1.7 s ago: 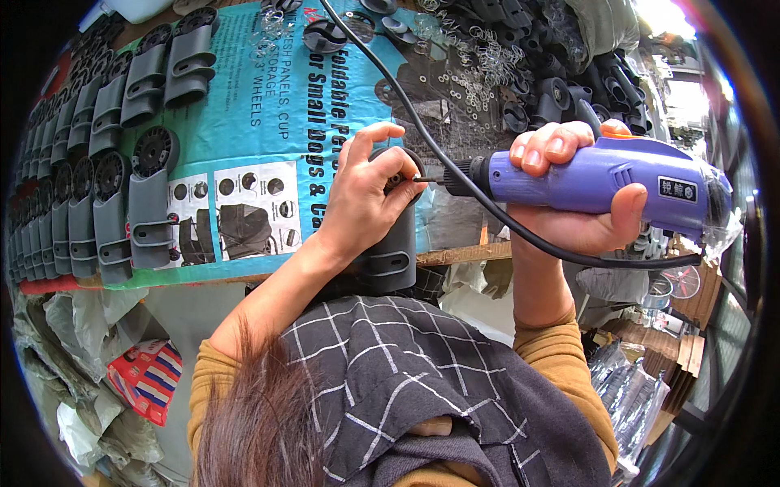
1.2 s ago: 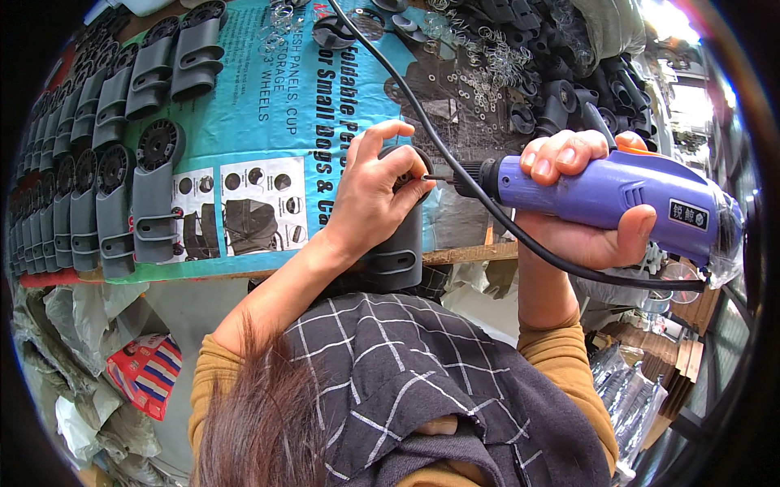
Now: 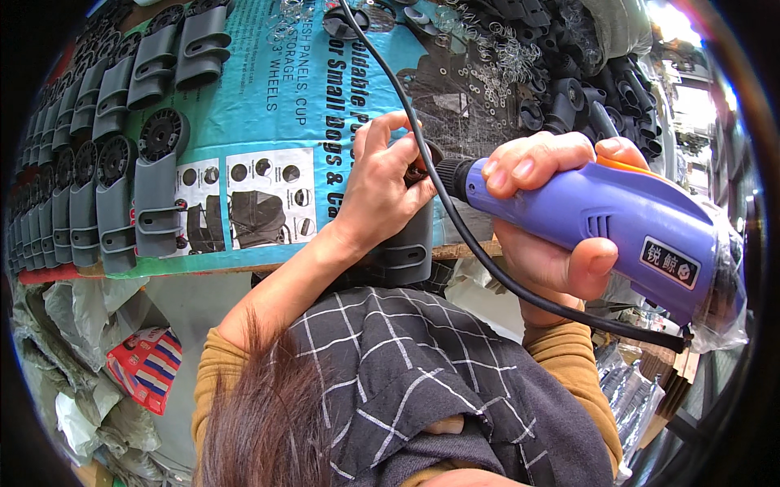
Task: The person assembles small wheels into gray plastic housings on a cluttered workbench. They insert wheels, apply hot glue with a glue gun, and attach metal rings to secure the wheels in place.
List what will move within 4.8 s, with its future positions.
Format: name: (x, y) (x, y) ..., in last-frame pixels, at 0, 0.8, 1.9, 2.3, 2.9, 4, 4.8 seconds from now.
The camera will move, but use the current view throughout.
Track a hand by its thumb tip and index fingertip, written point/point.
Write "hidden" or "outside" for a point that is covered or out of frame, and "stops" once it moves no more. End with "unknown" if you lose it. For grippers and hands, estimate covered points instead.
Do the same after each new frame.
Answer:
purple electric screwdriver: (597, 219) (586, 178) (440, 44) stops
gray plastic housing with joint cap: (406, 226) (405, 226) (470, 286) (475, 337) (506, 345) hidden hidden
gray plastic housing: (158, 183) (158, 183) (158, 183) (158, 183) (158, 183) (158, 183) (386, 202)
left hand: (428, 179)/(426, 160) (430, 174)/(430, 137) (457, 315)/(462, 240) (465, 346)/(487, 309) (476, 342)/(512, 314) (242, 175)/(214, 141) (402, 183)/(358, 116)
right hand: (619, 289)/(599, 112) (577, 242)/(534, 81) (468, 329)/(472, 251) (467, 372)/(470, 306) (507, 343)/(528, 336) (493, 163)/(499, 136) outside

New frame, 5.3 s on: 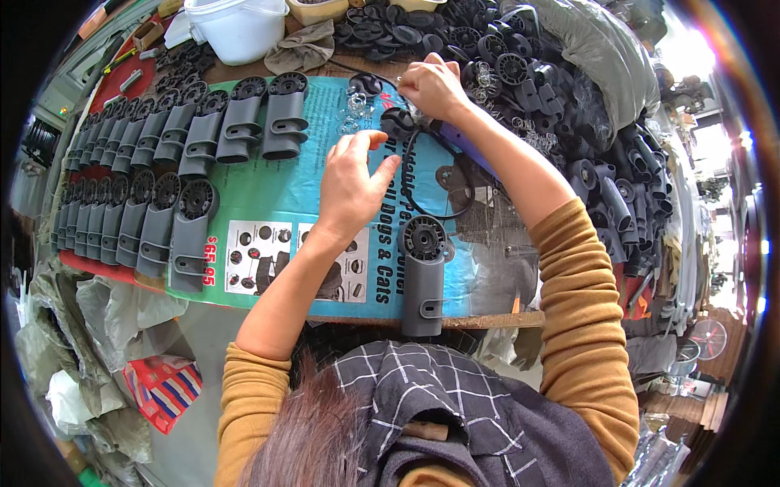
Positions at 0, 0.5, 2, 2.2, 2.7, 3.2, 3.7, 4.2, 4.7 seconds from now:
gray plastic housing: (423, 275) (423, 275) (424, 277) (423, 277) (424, 280) (433, 281) stops
dark gray round joint cap: hidden hidden hidden hidden hidden hidden hidden (517, 98) (490, 233)
metal coil spring: hidden (395, 81) (467, 205) (472, 219) (431, 240) (442, 239) stops
left hand: (395, 159)/(380, 139) (381, 159)/(369, 140) (436, 243)/(412, 192) (425, 192)/(421, 178) (420, 279)/(408, 211) (429, 289)/(411, 217) (447, 252)/(430, 205) (469, 212)/(448, 173) (452, 267)/(429, 195)
right hand: (405, 90)/(404, 90) (399, 83)/(402, 78) (467, 209)/(467, 198) (473, 223)/(471, 208) (437, 245)/(434, 228) (518, 105)/(527, 103) (515, 94)/(530, 94) (519, 113)/(528, 103) (485, 252)/(494, 222)

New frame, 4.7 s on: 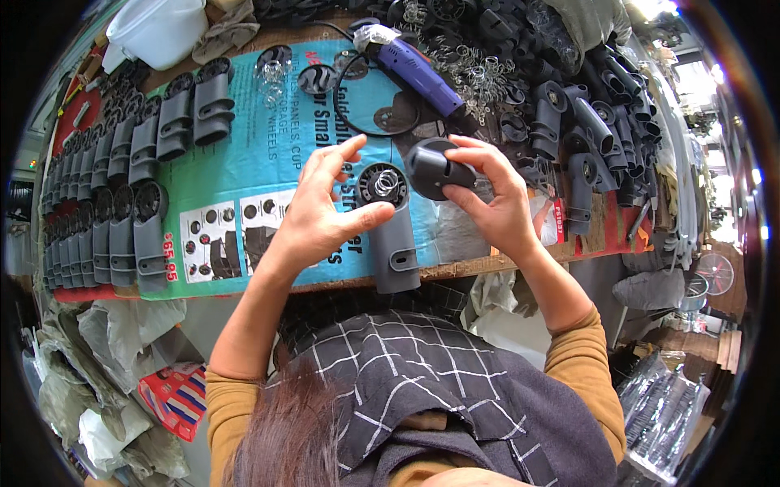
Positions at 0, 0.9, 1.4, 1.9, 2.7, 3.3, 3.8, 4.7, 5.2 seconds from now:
gray plastic housing: (391, 229) (392, 230) (394, 229) (394, 230) (393, 230) (397, 237) (395, 236) (416, 244) (408, 238)
dark gray round joint cap: (439, 168) (410, 167) (456, 173) (465, 165) (439, 160) (389, 185) (387, 192) (439, 218) (410, 227)
left hand: (401, 213)/(366, 141) (393, 226)/(363, 167) (394, 226)/(364, 167) (394, 227)/(364, 167) (392, 225)/(363, 167) (381, 211)/(367, 178) (373, 224)/(364, 187) (431, 214)/(410, 179) (426, 256)/(413, 203)
right hand: (442, 191)/(445, 156) (422, 181)/(413, 147) (452, 185)/(450, 152) (411, 188)/(414, 180) (450, 182)/(453, 150) (399, 199)/(389, 171) (395, 217)/(385, 183) (421, 257)/(407, 196) (414, 245)/(421, 207)

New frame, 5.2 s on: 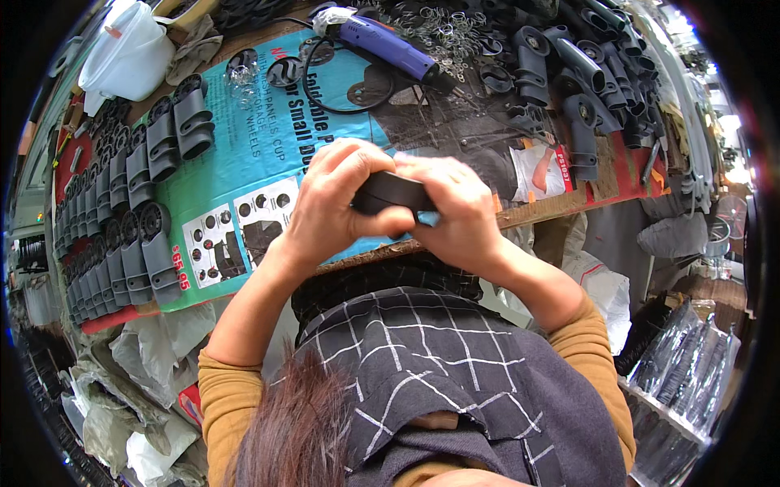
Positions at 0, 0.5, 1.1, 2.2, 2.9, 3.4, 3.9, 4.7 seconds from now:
purple electric screwdriver: (388, 47) (388, 47) (388, 47) (388, 47) (388, 47) (388, 47) (388, 47) (400, 22)
left hand: (415, 223)/(392, 170) (411, 161)/(381, 128) (401, 184)/(386, 145) (422, 177)/(393, 133) (421, 174)/(391, 137) (425, 175)/(394, 139) (426, 171)/(397, 138) (422, 168)/(406, 164)
right hand: (406, 214)/(403, 174) (402, 202)/(396, 171) (407, 162)/(407, 165) (421, 135)/(417, 132) (489, 25)/(490, 24) (445, 36)/(448, 35) (445, 45)/(453, 45) (405, 48)/(415, 9)

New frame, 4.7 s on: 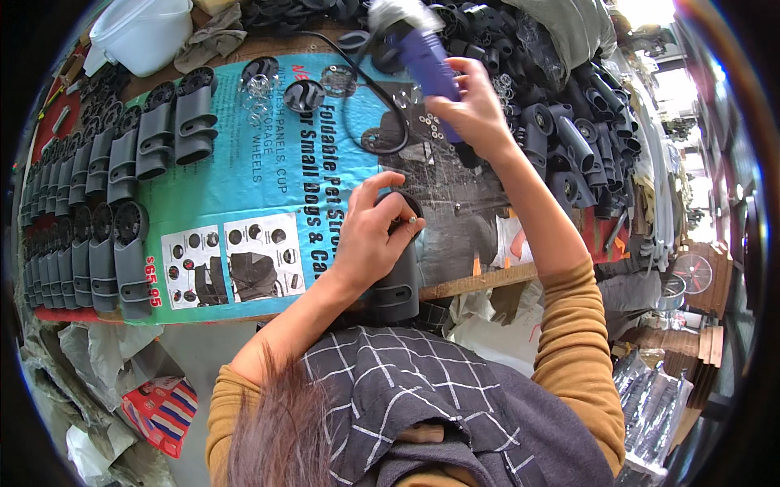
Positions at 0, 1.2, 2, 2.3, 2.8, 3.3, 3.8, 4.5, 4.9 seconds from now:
purple electric screwdriver: (430, 75) (562, 221) (538, 239) (528, 222) (512, 223) (374, 74) (400, 84) stops
gray plastic housing: (395, 262) (396, 267) (397, 269) (397, 270) (396, 272) (375, 247) (503, 106) hidden hidden
gray plastic housing: (195, 116) (195, 116) (195, 116) (195, 116) (195, 116) (195, 116) (195, 116) (201, 134) (341, 238)
left hand: (419, 226)/(405, 220) (420, 226)/(406, 218) (410, 225)/(412, 204) (411, 220)/(410, 188) (416, 216)/(408, 185) (372, 189)/(376, 177) (402, 124)/(382, 95) (211, 131)/(184, 88) (329, 198)/(295, 171)
right hand: (428, 103)/(446, 64) (602, 232)/(570, 142) (532, 273)/(521, 156) (520, 262)/(510, 145) (484, 259)/(475, 134) (379, 89)/(403, 57) (512, 85)/(499, 80) (314, 88)/(321, 84) (263, 80)/(281, 81)

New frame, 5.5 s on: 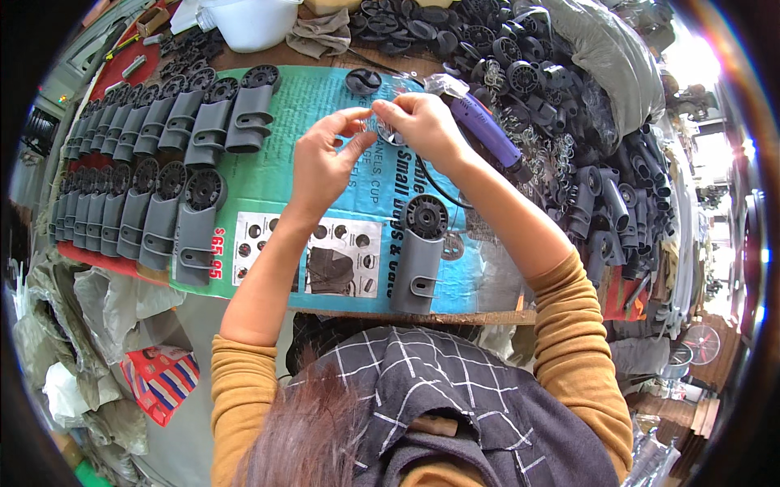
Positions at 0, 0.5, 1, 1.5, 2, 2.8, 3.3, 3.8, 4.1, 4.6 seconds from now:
gray plastic housing: (419, 253) (419, 253) (428, 263) (427, 262) (427, 262) (430, 265) (435, 281) (434, 278) (447, 289) (465, 302)
dark gray round joint cap: hidden hidden hidden (518, 75) (488, 190) (490, 216) (437, 236) (432, 237) (454, 262) (462, 309)
metal coil spring: (383, 127) (471, 208) (432, 221) (435, 223) (435, 223) (435, 223) hidden hidden hidden hidden
left hand: (372, 134)/(364, 110) (377, 156)/(355, 121) (441, 249)/(418, 194) (416, 168)/(409, 157) (474, 170)/(473, 165) (432, 267)/(409, 200) (430, 253)/(416, 220) (429, 260)/(411, 226) (472, 250)/(434, 249) (480, 327)/(460, 274)
right hand: (371, 106)/(384, 124) (467, 219)/(466, 196) (433, 226)/(432, 209) (499, 76)/(528, 60) (478, 223)/(519, 169) (489, 235)/(500, 208) (454, 248)/(440, 220) (439, 259)/(437, 229) (450, 290)/(470, 248) (458, 327)/(464, 289)

